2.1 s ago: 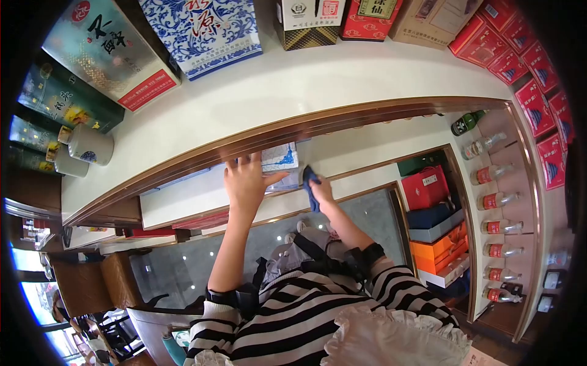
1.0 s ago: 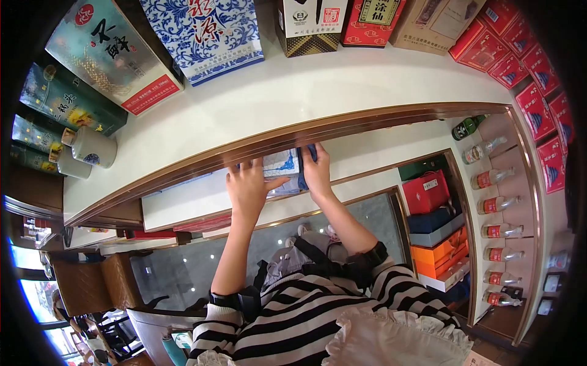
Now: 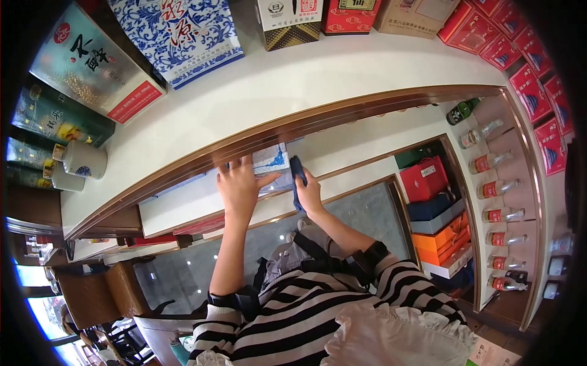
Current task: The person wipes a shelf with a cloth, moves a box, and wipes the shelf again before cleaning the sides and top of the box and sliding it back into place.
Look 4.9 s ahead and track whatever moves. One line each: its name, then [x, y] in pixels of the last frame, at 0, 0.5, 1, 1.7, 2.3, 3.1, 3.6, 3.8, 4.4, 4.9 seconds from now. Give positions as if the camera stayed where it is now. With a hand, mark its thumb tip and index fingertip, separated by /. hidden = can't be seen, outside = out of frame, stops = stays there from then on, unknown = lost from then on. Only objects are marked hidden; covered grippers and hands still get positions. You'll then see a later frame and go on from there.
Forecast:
blue cleaning cloth: [297, 178] [296, 164] [306, 189] [304, 198] [293, 158] [295, 163] [295, 161] [297, 173] [298, 176] [311, 161]
right hand: [298, 174]/[298, 167] [298, 155]/[296, 148] [305, 182]/[306, 183] [302, 190]/[303, 188] [292, 155]/[291, 147] [292, 156]/[292, 149] [293, 152]/[293, 140] [294, 171]/[296, 162] [295, 174]/[296, 166] [311, 151]/[307, 151]

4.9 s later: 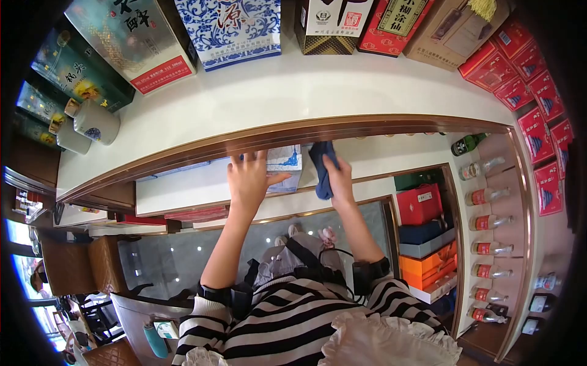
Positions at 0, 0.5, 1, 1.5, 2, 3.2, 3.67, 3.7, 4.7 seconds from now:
blue cleaning cloth: [322, 167] [304, 185] [308, 164] [308, 188] [307, 163] [313, 180] [327, 184] [327, 186] [306, 170]
left hand: [288, 176]/[262, 146] [288, 175]/[261, 143] [289, 175]/[262, 144] [286, 175]/[261, 145] [286, 175]/[261, 144] [283, 187]/[266, 151] [277, 186]/[273, 139] [277, 187]/[274, 141] [296, 175]/[282, 137]
right hand: [324, 158]/[319, 157] [302, 177]/[301, 173] [308, 143]/[306, 137] [306, 182]/[306, 180] [305, 154]/[302, 148] [311, 174]/[306, 151] [332, 178]/[322, 173] [333, 180]/[323, 178] [306, 163]/[307, 156]

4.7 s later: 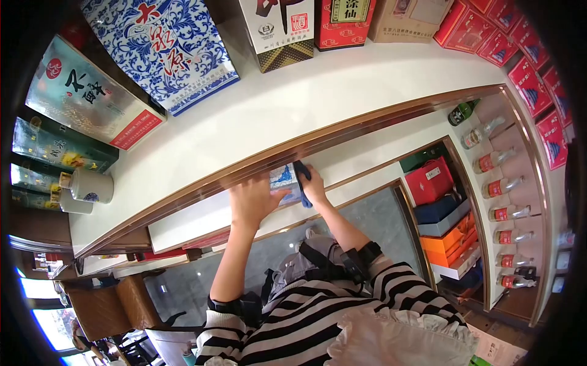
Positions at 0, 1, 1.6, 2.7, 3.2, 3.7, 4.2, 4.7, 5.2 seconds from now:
blue cleaning cloth: [302, 180] [313, 186] [304, 186] [298, 173] [310, 176] [303, 186] [303, 182] [301, 169] [304, 181]
right hand: [300, 173]/[300, 165] [312, 181]/[313, 179] [303, 181]/[302, 178] [300, 146]/[298, 144] [308, 173]/[310, 169] [304, 185]/[302, 180] [303, 180]/[301, 174] [298, 161]/[297, 149] [303, 177]/[305, 171]

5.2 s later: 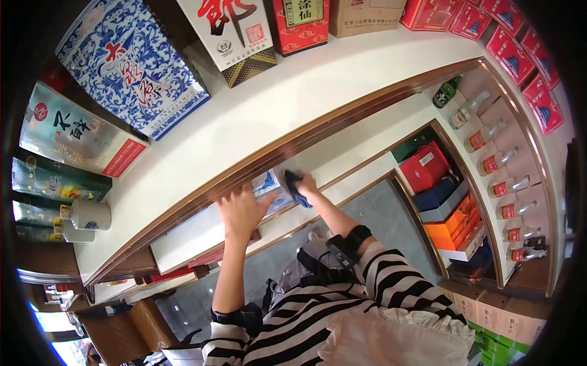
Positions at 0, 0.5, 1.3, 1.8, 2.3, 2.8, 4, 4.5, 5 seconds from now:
blue cleaning cloth: [294, 186] [294, 189] [305, 203] [298, 234] [283, 210] [286, 202] [290, 200] [278, 182] [277, 198]
blue and white patterned liquor box: [268, 191] [266, 193] [262, 193] [256, 195] [257, 193] [249, 201] [239, 207] [240, 207] [248, 201]
left hand: [276, 194]/[244, 167] [276, 198]/[246, 171] [268, 201]/[239, 170] [221, 180]/[218, 176] [222, 184]/[222, 182] [218, 194]/[212, 187] [225, 207]/[204, 200] [230, 186]/[221, 179] [234, 188]/[226, 180]
right hand: [293, 182]/[295, 176] [290, 184]/[292, 181] [302, 201]/[302, 186] [294, 237]/[290, 207] [282, 210]/[277, 198] [284, 197]/[276, 183] [286, 194]/[268, 185] [270, 160]/[272, 148] [277, 195]/[277, 194]

